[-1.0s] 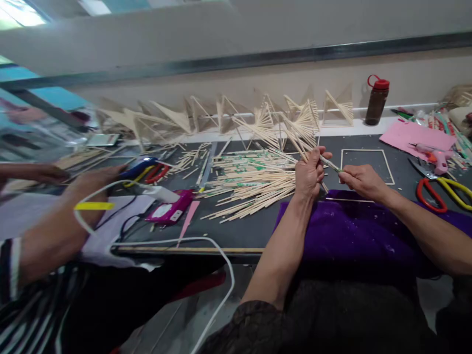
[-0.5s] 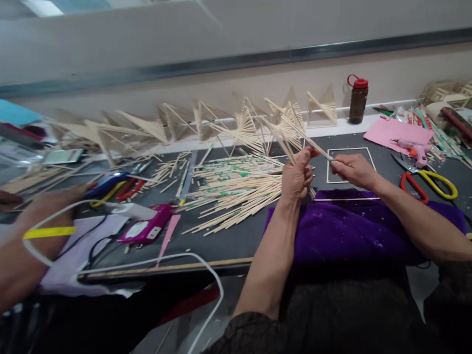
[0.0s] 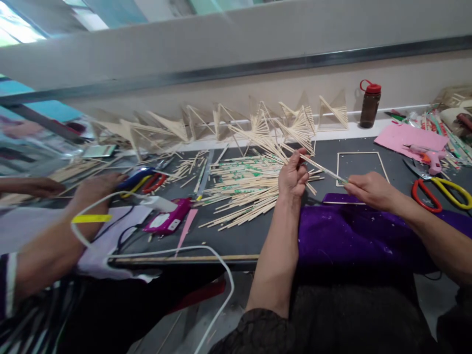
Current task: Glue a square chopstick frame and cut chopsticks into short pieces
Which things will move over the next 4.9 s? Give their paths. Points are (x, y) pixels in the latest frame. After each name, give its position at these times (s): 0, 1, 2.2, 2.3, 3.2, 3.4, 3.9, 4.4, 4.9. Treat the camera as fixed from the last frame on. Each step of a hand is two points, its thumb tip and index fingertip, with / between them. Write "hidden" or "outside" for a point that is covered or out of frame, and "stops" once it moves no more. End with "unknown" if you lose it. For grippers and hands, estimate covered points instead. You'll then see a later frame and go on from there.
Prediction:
bundle of wooden chopsticks: (282, 157) (290, 157) (264, 157) (261, 157) (286, 156) (299, 157) (310, 159) (312, 159) (314, 158)
single wooden chopstick: (308, 160) (321, 171) (300, 153) (294, 154) (319, 150) (319, 150) hidden hidden hidden
left hand: (297, 147)/(304, 151) (312, 151)/(313, 154) (282, 144)/(282, 149) (276, 143)/(277, 145) (298, 144)/(309, 150) (314, 149)/(319, 154) (324, 155)/(330, 157) (325, 156)/(333, 159) (328, 159)/(337, 165)
right hand: (346, 187)/(357, 197) (351, 203)/(348, 208) (316, 168)/(316, 171) (310, 166)/(309, 167) (324, 174)/(322, 177) (324, 174)/(324, 180) (321, 177)/(319, 181) (323, 180)/(319, 185) (321, 180)/(320, 185)

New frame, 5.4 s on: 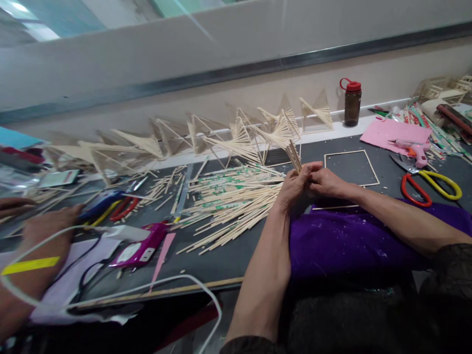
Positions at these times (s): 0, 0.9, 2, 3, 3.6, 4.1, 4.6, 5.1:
scissors with red and yellow handles: (419, 177) (419, 177) (419, 177) (419, 177) (419, 177) (418, 179) (419, 174) (355, 150)
bundle of wooden chopsticks: (297, 164) (298, 167) (300, 167) (303, 165) (305, 165) stops
left hand: (311, 165)/(322, 167) (292, 153)/(298, 145) (294, 150)/(302, 154) (303, 154)/(310, 162) (308, 163)/(311, 170) stops
right hand: (309, 185)/(308, 192) (304, 187)/(308, 192) (307, 187)/(307, 191) (310, 191)/(303, 193) (372, 162)/(368, 166) (429, 182)/(429, 182) (435, 177)/(432, 174) (356, 179)/(350, 143)

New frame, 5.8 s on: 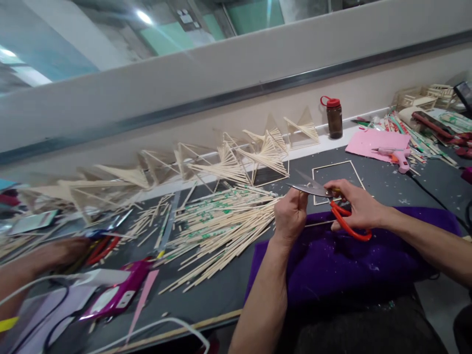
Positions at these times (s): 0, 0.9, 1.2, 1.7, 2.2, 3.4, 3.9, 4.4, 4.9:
scissors with red and yellow handles: (332, 198) (335, 198) (336, 199) (338, 201) (338, 198) (361, 175) (350, 182) (343, 195) (345, 195)
bundle of wooden chopsticks: (302, 196) (309, 197) (311, 199) (312, 201) (311, 198) (333, 219) (326, 220) stops
single wooden chopstick: hidden hidden hidden hidden hidden (314, 200) (322, 177) (317, 188) (318, 188)
left hand: (305, 191)/(307, 195) (313, 197)/(315, 197) (315, 197)/(317, 197) (317, 200)/(320, 200) (316, 196)/(318, 206) (333, 215)/(338, 210) (317, 183)/(317, 175) (322, 187)/(320, 184) (319, 190)/(322, 187)
right hand: (333, 227)/(324, 189) (331, 233)/(322, 189) (330, 226)/(322, 190) (339, 217)/(322, 193) (339, 213)/(324, 192) (357, 195)/(339, 177) (346, 200)/(335, 178) (339, 210)/(327, 188) (336, 218)/(327, 186)

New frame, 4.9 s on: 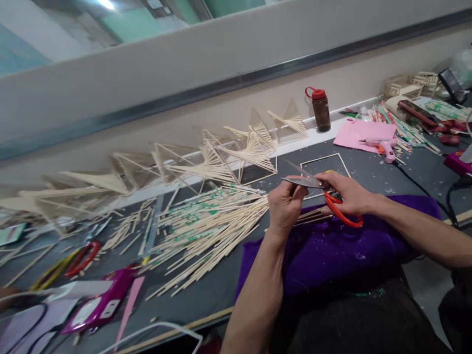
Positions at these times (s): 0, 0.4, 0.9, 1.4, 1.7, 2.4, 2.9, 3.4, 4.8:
left hand: (304, 185)/(307, 182) (308, 186)/(310, 186) (308, 186)/(310, 184) (311, 186)/(309, 186) (309, 185)/(310, 187) (309, 186)/(311, 190) (312, 187)/(309, 186) (309, 185)/(311, 187) (314, 190)/(316, 189)
right hand: (322, 213)/(312, 181) (321, 213)/(312, 184) (326, 204)/(312, 186) (324, 208)/(314, 183) (323, 213)/(313, 182) (325, 207)/(312, 186) (326, 205)/(314, 185) (324, 211)/(313, 184) (330, 204)/(315, 184)

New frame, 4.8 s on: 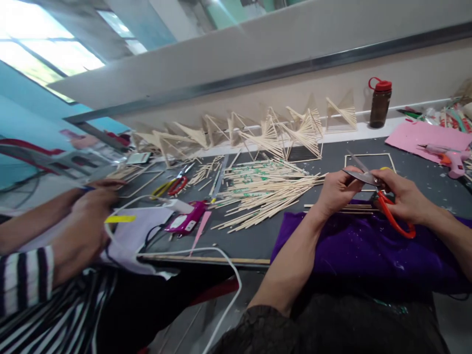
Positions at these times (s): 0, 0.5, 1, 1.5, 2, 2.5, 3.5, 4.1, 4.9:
right hand: (376, 200)/(365, 177) (373, 199)/(376, 167) (374, 199)/(374, 170) (374, 199)/(373, 170) (373, 199)/(371, 169) (373, 201)/(372, 172) (374, 202)/(371, 169) (377, 202)/(369, 178) (369, 203)/(364, 170)

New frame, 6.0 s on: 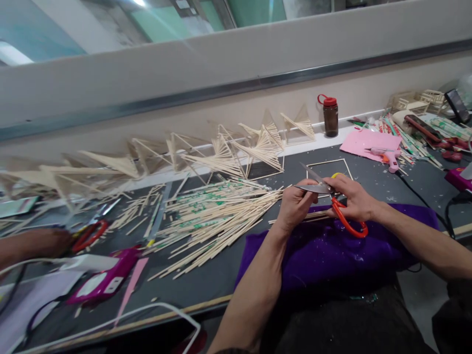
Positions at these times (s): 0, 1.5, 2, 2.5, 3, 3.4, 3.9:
left hand: (317, 188)/(320, 194) (323, 196)/(315, 180) (319, 187)/(311, 186) (312, 191)/(318, 191) (312, 193)/(320, 193) (316, 188)/(319, 193) (314, 189)/(317, 190)

